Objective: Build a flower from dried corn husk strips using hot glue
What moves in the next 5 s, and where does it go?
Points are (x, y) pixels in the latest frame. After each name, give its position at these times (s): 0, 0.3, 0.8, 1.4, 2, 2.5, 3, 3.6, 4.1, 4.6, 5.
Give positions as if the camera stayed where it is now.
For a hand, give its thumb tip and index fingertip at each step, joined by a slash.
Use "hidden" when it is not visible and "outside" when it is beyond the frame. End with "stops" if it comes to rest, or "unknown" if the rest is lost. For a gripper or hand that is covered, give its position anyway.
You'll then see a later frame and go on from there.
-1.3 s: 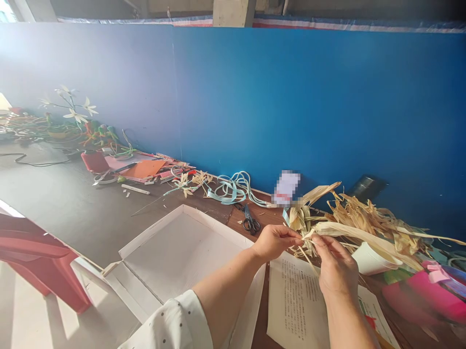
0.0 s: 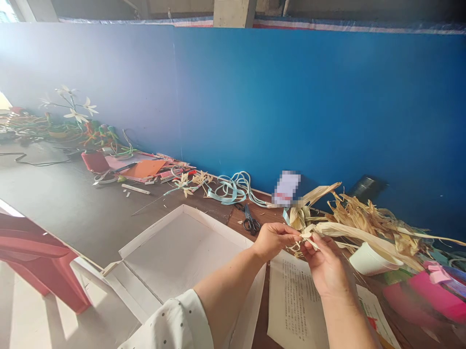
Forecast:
left hand: (304, 238)/(301, 236) (303, 239)/(301, 236) (302, 239)/(300, 236) (301, 239)/(300, 237) (303, 241)/(301, 238) (304, 245)/(302, 243) (305, 245)/(303, 244) (303, 237)/(300, 235) (302, 236)/(300, 232) (304, 238)/(293, 233) (293, 221)/(293, 228)
right hand: (314, 234)/(315, 234) (314, 235)/(315, 235) (315, 235)/(313, 234) (319, 236)/(334, 224) (314, 242)/(309, 234) (312, 245)/(308, 240) (311, 243)/(308, 242) (333, 235)/(333, 231) (300, 237)/(302, 229) (300, 236)/(299, 232) (295, 239)/(294, 238)

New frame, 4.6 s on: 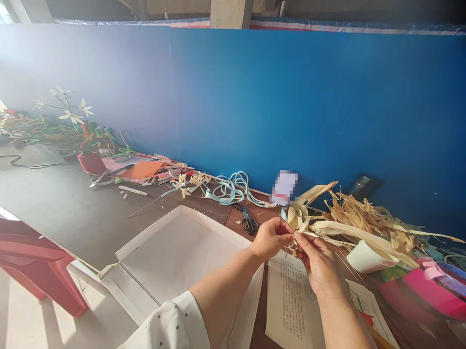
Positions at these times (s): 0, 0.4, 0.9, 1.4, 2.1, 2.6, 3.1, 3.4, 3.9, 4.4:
left hand: (301, 236)/(290, 232) (290, 220)/(290, 227) (294, 224)/(286, 229) (293, 224)/(284, 229) (295, 228)/(288, 231) (292, 224)/(289, 227) (293, 222)/(284, 226) stops

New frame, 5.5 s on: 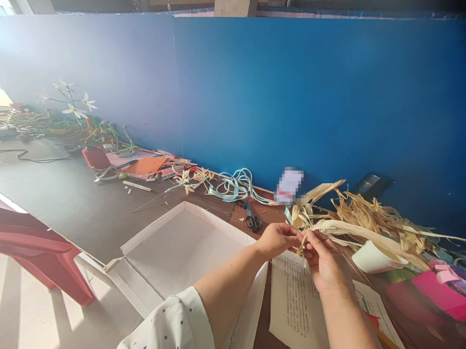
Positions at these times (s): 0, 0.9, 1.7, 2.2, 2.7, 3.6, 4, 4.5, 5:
left hand: (310, 241)/(302, 240) (305, 238)/(303, 239) (304, 240)/(302, 241) (301, 241)/(302, 241) (293, 227)/(294, 221) (300, 228)/(295, 228) (299, 232)/(296, 229) (298, 231)/(295, 230) (291, 230)/(293, 233)
right hand: (306, 232)/(307, 232) (307, 235)/(308, 231) (307, 235)/(308, 233) (307, 236)/(308, 233) (308, 235)/(307, 234) (305, 238)/(302, 233) (303, 238)/(301, 234) (302, 237)/(300, 235) (297, 236)/(297, 236)

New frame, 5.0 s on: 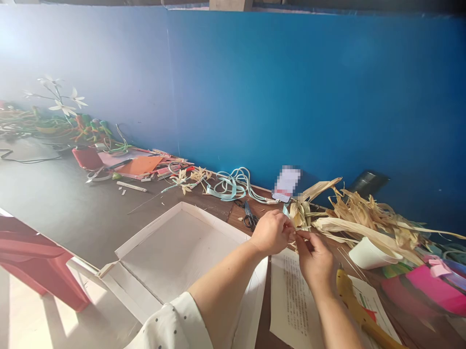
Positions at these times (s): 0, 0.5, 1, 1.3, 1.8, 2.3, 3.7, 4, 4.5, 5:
left hand: (290, 229)/(292, 231) (291, 213)/(288, 214) (300, 230)/(289, 230) (298, 229)/(289, 233) (298, 229)/(291, 232) (299, 230)/(291, 231) (299, 235)/(292, 236) (299, 235)/(293, 237) (297, 227)/(291, 231) (295, 224)/(289, 229)
right hand: (296, 235)/(296, 234) (301, 232)/(299, 231) (299, 236)/(297, 232) (298, 236)/(297, 234) (299, 236)/(298, 235) (298, 235)/(298, 236) (306, 240)/(299, 233) (305, 239)/(299, 233) (298, 233)/(297, 235) (299, 233)/(299, 233)

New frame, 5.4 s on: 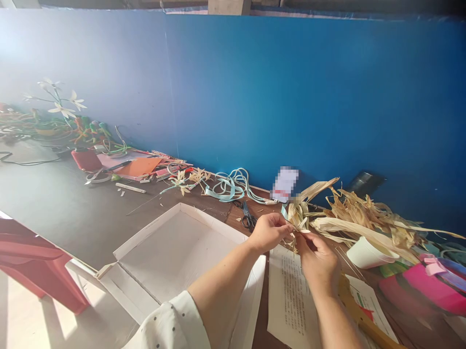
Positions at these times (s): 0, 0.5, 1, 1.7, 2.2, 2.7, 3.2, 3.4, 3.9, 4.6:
left hand: (294, 227)/(287, 230) (296, 227)/(288, 230) (297, 227)/(288, 228) (301, 224)/(295, 229) (302, 228)/(294, 228) (304, 231)/(294, 230) (303, 228)/(294, 233) (303, 228)/(294, 233) (297, 228)/(292, 232) (297, 227)/(290, 232)
right hand: (298, 232)/(298, 233) (297, 231)/(298, 232) (298, 232)/(297, 232) (303, 234)/(303, 231) (301, 233)/(301, 230) (300, 234)/(300, 232) (298, 233)/(299, 233) (297, 232)/(297, 233) (291, 233)/(289, 231) (291, 234)/(289, 230)

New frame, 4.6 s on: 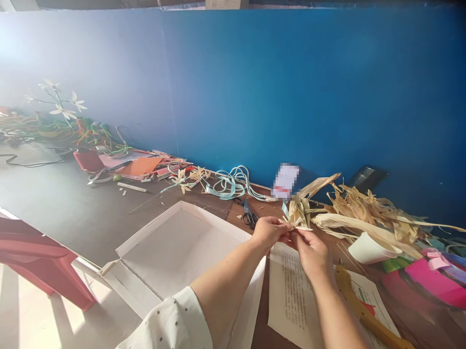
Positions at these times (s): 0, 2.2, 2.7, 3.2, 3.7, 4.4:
yellow hot glue gun: (355, 303) (367, 284) (332, 263) (328, 261) stops
right hand: (291, 230)/(289, 227) (366, 300)/(352, 291) (330, 272)/(327, 283) (322, 269)/(322, 278) (323, 269)/(316, 270) (323, 267)/(317, 269)

